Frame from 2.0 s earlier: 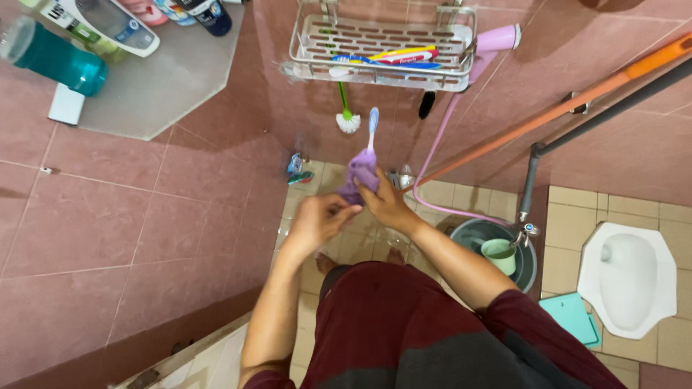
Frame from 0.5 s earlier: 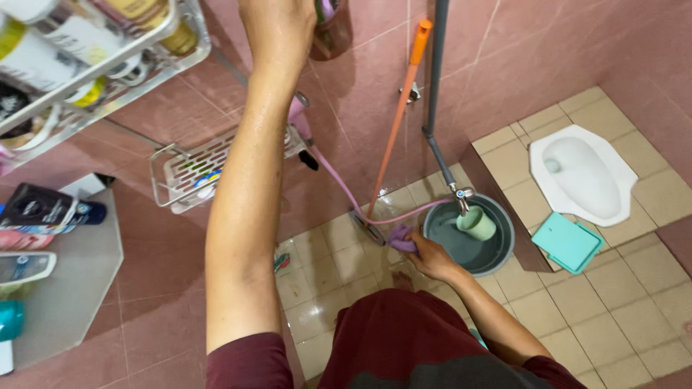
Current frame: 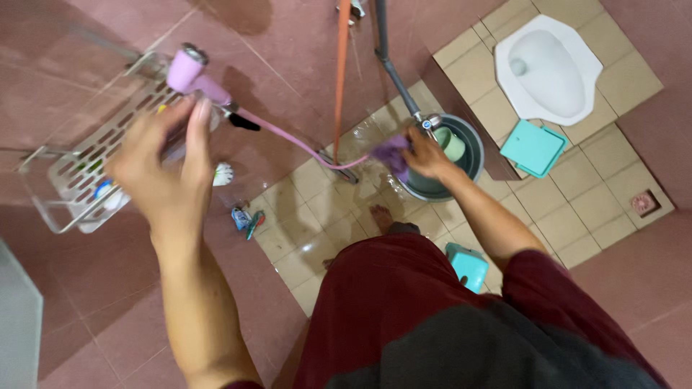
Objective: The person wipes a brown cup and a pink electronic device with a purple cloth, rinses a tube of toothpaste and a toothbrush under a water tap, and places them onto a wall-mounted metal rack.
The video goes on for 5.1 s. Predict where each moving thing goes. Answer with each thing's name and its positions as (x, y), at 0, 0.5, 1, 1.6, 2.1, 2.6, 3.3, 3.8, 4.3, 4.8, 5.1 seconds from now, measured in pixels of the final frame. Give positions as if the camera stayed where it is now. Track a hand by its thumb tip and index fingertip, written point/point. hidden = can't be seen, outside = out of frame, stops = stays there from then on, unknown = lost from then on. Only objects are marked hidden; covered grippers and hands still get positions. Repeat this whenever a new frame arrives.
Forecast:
purple cloth: (391, 156) (414, 125) (408, 135) stops
yellow toothbrush: (162, 108) (162, 108) (162, 108) (126, 130) (110, 257) (168, 270) (190, 279) (186, 267) (185, 257) (206, 234) (209, 232)
pink hand sprayer with hose: (191, 72) (191, 72) (191, 72) (195, 90) (208, 273) (232, 303) (237, 306) (233, 301) (239, 294) (244, 280) (247, 273)
left hand: (201, 110)/(189, 109) (152, 228)/(144, 223) (137, 154)/(143, 144) (114, 148)/(110, 129) (119, 289)/(121, 286) (179, 267)/(175, 263) (196, 272)/(186, 265) (191, 274)/(201, 272) (178, 261)/(199, 250) (203, 239)/(211, 228) (207, 235)/(213, 229)
right hand: (406, 152)/(407, 137) (420, 141)/(421, 133) (297, 128)/(295, 111) (193, 101)/(196, 95) (200, 289)/(207, 269) (236, 318)/(243, 307) (241, 317)/(250, 306) (236, 314)/(248, 302) (243, 306)/(257, 295) (248, 292)/(263, 282) (250, 285)/(265, 276)

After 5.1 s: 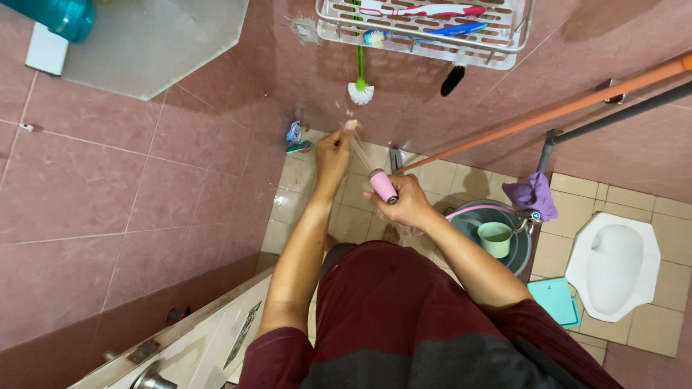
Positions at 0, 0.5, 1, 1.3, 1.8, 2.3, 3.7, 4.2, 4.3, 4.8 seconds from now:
purple cloth: (532, 196) (532, 196) (532, 196) (532, 196) (532, 196) (546, 184) (407, 163) (461, 161) (480, 177) (532, 177)
yellow toothbrush: (351, 126) (346, 125) (317, 116) (312, 141) (354, 146) (377, 160) (412, 118) outside outside outside
pink hand sprayer with hose: (383, 186) (376, 182) (492, 102) (534, 5) (550, 10) stops
left hand: (352, 128)/(353, 127) (346, 131)/(350, 132) (317, 136)/(316, 123) (313, 145)/(310, 138) (360, 158)/(358, 159) (384, 163)/(383, 153) (399, 149)/(397, 138) outside unknown
right hand: (368, 196)/(383, 201) (364, 196)/(377, 200) (497, 111)/(478, 107) (519, 18)/(523, 12) (555, 95)/(554, 86) (545, 186)/(564, 178) (407, 162)/(413, 169) (467, 184)/(467, 174) (483, 192)/(485, 184) (545, 183)/(557, 177)

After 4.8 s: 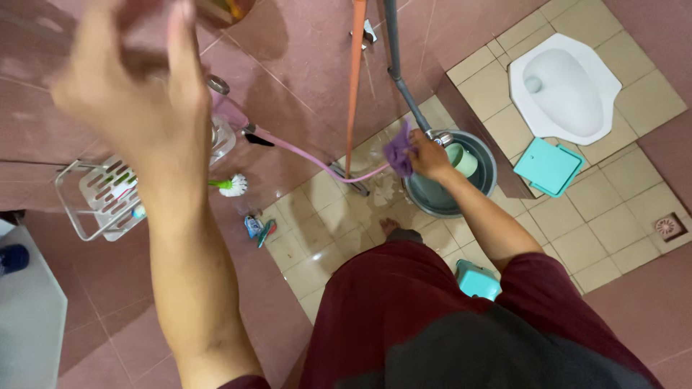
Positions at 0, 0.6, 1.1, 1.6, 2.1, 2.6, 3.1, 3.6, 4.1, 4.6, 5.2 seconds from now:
purple cloth: (399, 150) (416, 160) stops
red and white toothbrush: (123, 187) (123, 187) (118, 157) (193, 322) (208, 318) (191, 301) (215, 271) (215, 246) (217, 237) (203, 254) (200, 276)
pink hand sprayer with hose: (223, 105) (223, 105) (233, 114) (222, 280) (213, 378) (209, 361) (227, 329) (241, 319) (239, 303) (246, 317) (238, 324)
left hand: (177, 28)/(152, 10) (148, 166)/(141, 154) (126, 187)/(107, 161) (190, 343)/(191, 341) (210, 314)/(213, 309) (189, 304)/(206, 294) (200, 272)/(218, 264) (200, 242)/(209, 235) (217, 240)/(223, 231) (203, 255)/(207, 248) (194, 276)/(192, 267)
right hand: (407, 151)/(413, 137) (417, 134)/(429, 125) (240, 119)/(254, 115) (233, 271)/(235, 254) (235, 365)/(242, 352) (231, 348)/(242, 340) (243, 314)/(249, 307) (258, 307)/(267, 304) (256, 299)/(267, 296) (263, 306)/(272, 300) (253, 310)/(265, 303)

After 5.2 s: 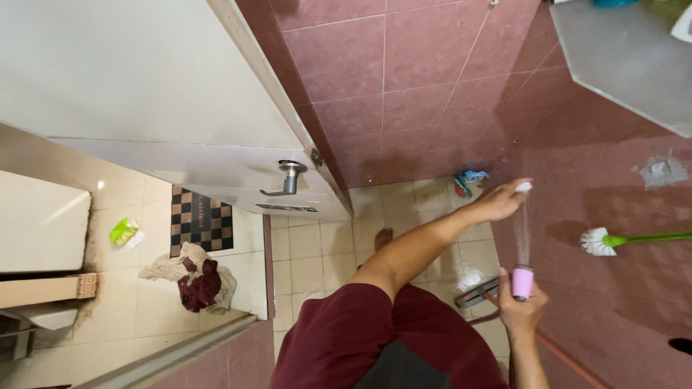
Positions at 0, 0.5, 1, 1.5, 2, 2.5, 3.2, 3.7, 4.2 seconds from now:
red and white toothbrush: (521, 189) (543, 202) (567, 227) (556, 221) (557, 243) (565, 240) (575, 256) (572, 245) (580, 247)
pink hand sprayer with hose: (522, 283) (532, 295) (537, 320) (547, 340) (552, 339) (541, 332) (546, 339) (568, 336) (567, 336)
left hand: (529, 189)/(531, 179) (546, 207)/(551, 205) (572, 197)/(572, 199) (568, 201)/(568, 200) (580, 231)/(582, 234) (571, 239)/(573, 236) (583, 252)/(590, 251) (574, 245)/(571, 247) (591, 250)/(558, 253)
right hand: (502, 271)/(504, 282) (514, 283)/(518, 289) (521, 307)/(522, 320) (535, 325)/(534, 337) (535, 323)/(533, 338) (525, 320)/(524, 322) (537, 325)/(534, 335) (554, 324)/(549, 336) (553, 322)/(547, 334)

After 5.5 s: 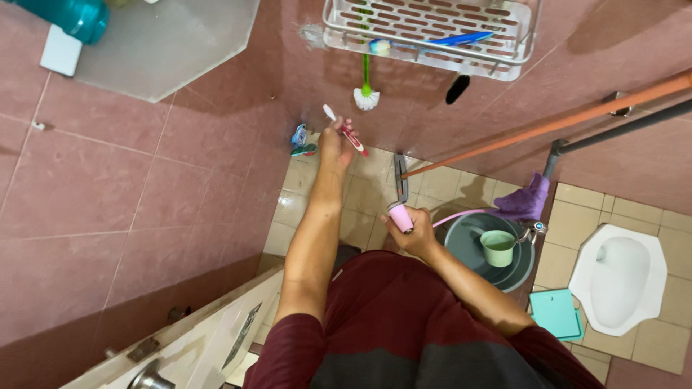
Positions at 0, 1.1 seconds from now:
red and white toothbrush: (346, 131) (367, 150)
pink hand sprayer with hose: (400, 217) (411, 188)
left hand: (340, 116)/(342, 115) (367, 140)/(374, 144)
right hand: (385, 219)/(397, 227) (396, 192)/(405, 202)

